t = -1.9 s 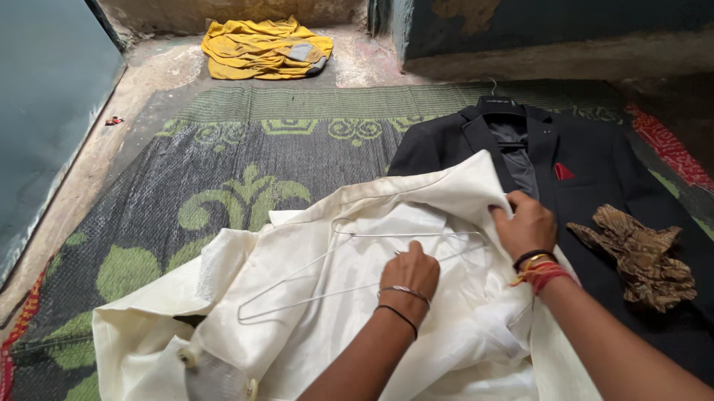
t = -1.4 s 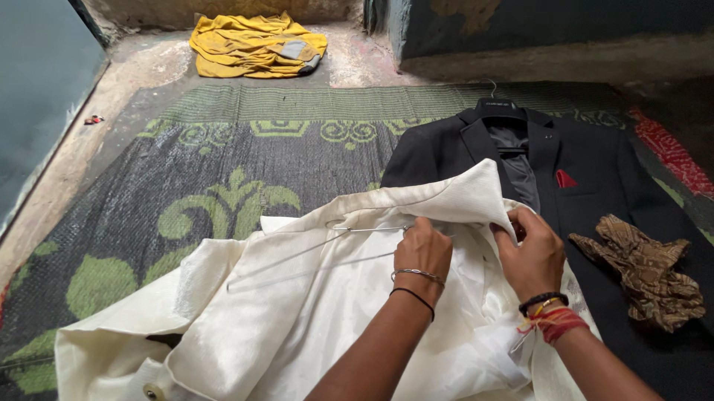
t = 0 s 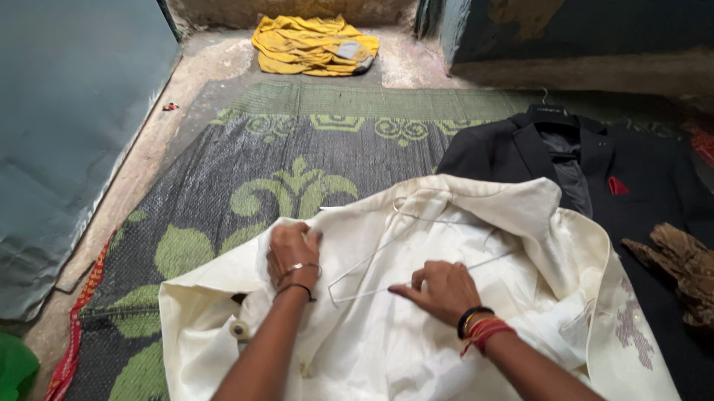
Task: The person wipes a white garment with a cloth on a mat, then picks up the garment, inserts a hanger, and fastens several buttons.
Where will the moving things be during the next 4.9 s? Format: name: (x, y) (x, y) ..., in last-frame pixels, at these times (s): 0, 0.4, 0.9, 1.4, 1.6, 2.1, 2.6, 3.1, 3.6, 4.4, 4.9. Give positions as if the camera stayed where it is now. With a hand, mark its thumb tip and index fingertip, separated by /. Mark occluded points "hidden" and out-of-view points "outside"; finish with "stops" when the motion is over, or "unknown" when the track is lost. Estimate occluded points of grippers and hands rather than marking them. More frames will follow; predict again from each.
white embroidered jacket: (385, 317) (386, 323) (398, 328) (397, 314) (396, 308) (397, 316) (403, 322) (416, 302) (427, 286) (489, 288) (498, 293)
wire hanger: (418, 247) (424, 244) (430, 246) (437, 198) (422, 226) (432, 233) (417, 230) (424, 234) (422, 242) (422, 235) (426, 231)
left hand: (319, 234)/(308, 234) (332, 248)/(309, 258) (315, 249)/(300, 241) (345, 282)/(333, 250) (333, 272)/(328, 258) (322, 268)/(311, 241) (378, 280)/(369, 237) (406, 283)/(378, 268) (413, 230)/(388, 195) (489, 266)/(481, 242) (481, 260)/(495, 252)
right hand: (391, 289)/(420, 293) (393, 278)/(427, 288) (398, 301)/(428, 298) (425, 203)/(443, 229) (392, 243)/(420, 260) (395, 260)/(426, 277) (388, 262)/(390, 258) (439, 236)/(436, 229) (447, 213)/(441, 209) (507, 216)/(553, 185) (538, 214)/(543, 221)

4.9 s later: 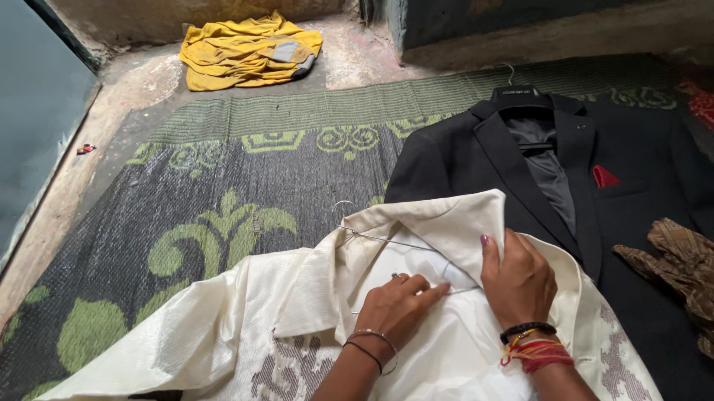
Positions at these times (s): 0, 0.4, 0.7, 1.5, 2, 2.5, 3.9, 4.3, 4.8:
white embroidered jacket: (446, 345) (429, 352) (416, 350) (393, 355) outside (324, 378) (343, 329) (341, 336) (343, 356)
wire hanger: (374, 258) (367, 249) (358, 237) (359, 229) (351, 219) stops
left hand: (426, 301)/(442, 289) (409, 283)/(424, 275) (411, 260)/(415, 259) (380, 269)/(387, 256) (274, 324)/(282, 278) (278, 326)/(276, 287) (347, 261)/(345, 251) (314, 286)/(305, 252) (320, 326)/(293, 268)
right hand: (486, 239)/(495, 245) (466, 259)/(479, 264) (443, 282)/(457, 276) (402, 293)/(435, 239) (341, 340)/(323, 307) (349, 324)/(335, 306) (354, 255)/(357, 250) (362, 259)/(356, 249) (358, 273)/(348, 250)

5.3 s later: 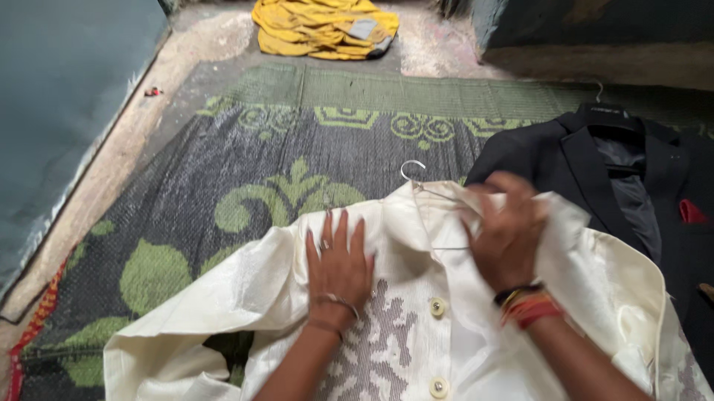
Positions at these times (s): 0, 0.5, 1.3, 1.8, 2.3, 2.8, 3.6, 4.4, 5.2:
white embroidered jacket: (424, 323) (424, 333) (417, 307) (455, 338) (467, 386) (458, 376) outside outside (443, 381)
left hand: (375, 255)/(358, 219) (362, 238)/(351, 217) (398, 311)/(372, 255) (470, 400)/(444, 344) outside outside outside outside/(452, 398) (424, 347)/(421, 338)
right hand: (454, 220)/(472, 196) (497, 236)/(502, 229) (426, 316)/(428, 273) (645, 335)/(650, 299) outside/(501, 373) outside outside outside (468, 342)/(481, 337)

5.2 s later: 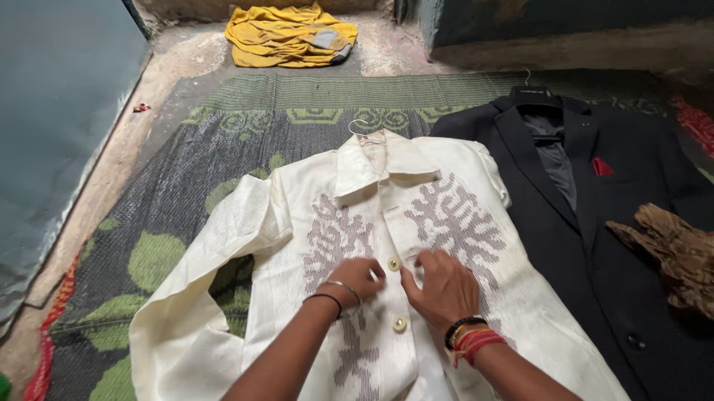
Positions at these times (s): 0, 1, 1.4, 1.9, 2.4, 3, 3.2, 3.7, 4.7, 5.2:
white embroidered jacket: (396, 306) (379, 234) (385, 241) (383, 247) (382, 246) (380, 258) (381, 258) (371, 254) stops
left hand: (382, 286)/(381, 282) (384, 206)/(371, 202) (385, 211)/(376, 207) stops
right hand: (409, 269)/(421, 266) (391, 201)/(395, 202) (400, 205)/(397, 205) (394, 215)/(393, 213) (392, 215)/(393, 213) (395, 216)/(398, 215) (395, 216)/(399, 214) (385, 219)/(395, 213) stops

